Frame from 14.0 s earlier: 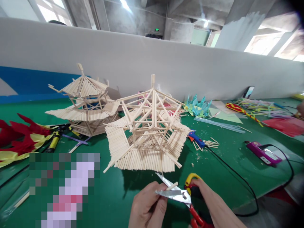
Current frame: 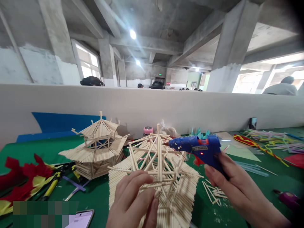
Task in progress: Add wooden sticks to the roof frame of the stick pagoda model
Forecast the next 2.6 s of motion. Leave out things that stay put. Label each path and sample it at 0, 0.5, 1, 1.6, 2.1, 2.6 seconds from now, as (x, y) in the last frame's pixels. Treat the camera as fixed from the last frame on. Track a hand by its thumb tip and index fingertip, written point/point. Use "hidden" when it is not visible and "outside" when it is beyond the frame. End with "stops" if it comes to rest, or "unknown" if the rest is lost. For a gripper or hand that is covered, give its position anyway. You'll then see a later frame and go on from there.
blue hot glue gun: (202, 148) (200, 148) (200, 146) (202, 156) (206, 163) (209, 171)
right hand: (207, 171)/(200, 155) (204, 169)/(197, 152) (204, 166)/(197, 152) (211, 180)/(201, 158) (216, 189)/(208, 166) (217, 190)/(204, 171)

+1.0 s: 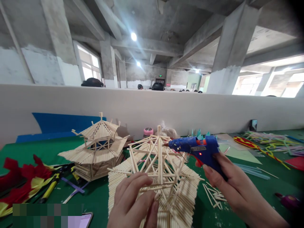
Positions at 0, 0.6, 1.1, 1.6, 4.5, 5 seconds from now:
blue hot glue gun: (200, 148) (203, 158) (207, 166) (211, 174) (217, 186) (215, 168)
right hand: (205, 169)/(197, 155) (213, 184)/(202, 161) (218, 192)/(209, 169) (218, 194)/(205, 174) (223, 206)/(213, 195) (224, 190)/(221, 194)

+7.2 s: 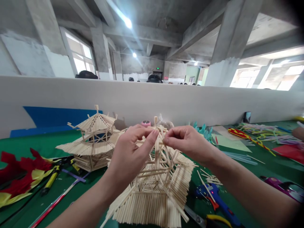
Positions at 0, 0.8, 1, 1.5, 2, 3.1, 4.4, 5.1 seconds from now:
thin wooden stick: (157, 143) (157, 150) (157, 148) (157, 148) (157, 148) (158, 146) stops
left hand: (158, 135)/(161, 138) (160, 173)/(157, 159) (161, 170)/(160, 161) (157, 168)/(162, 162) stops
right hand: (165, 142)/(168, 148) (166, 150)/(172, 153) (165, 150)/(169, 154) (164, 150)/(167, 156) (164, 150)/(169, 156) (164, 151)/(168, 156) (157, 134)/(167, 142) (157, 134)/(168, 142)

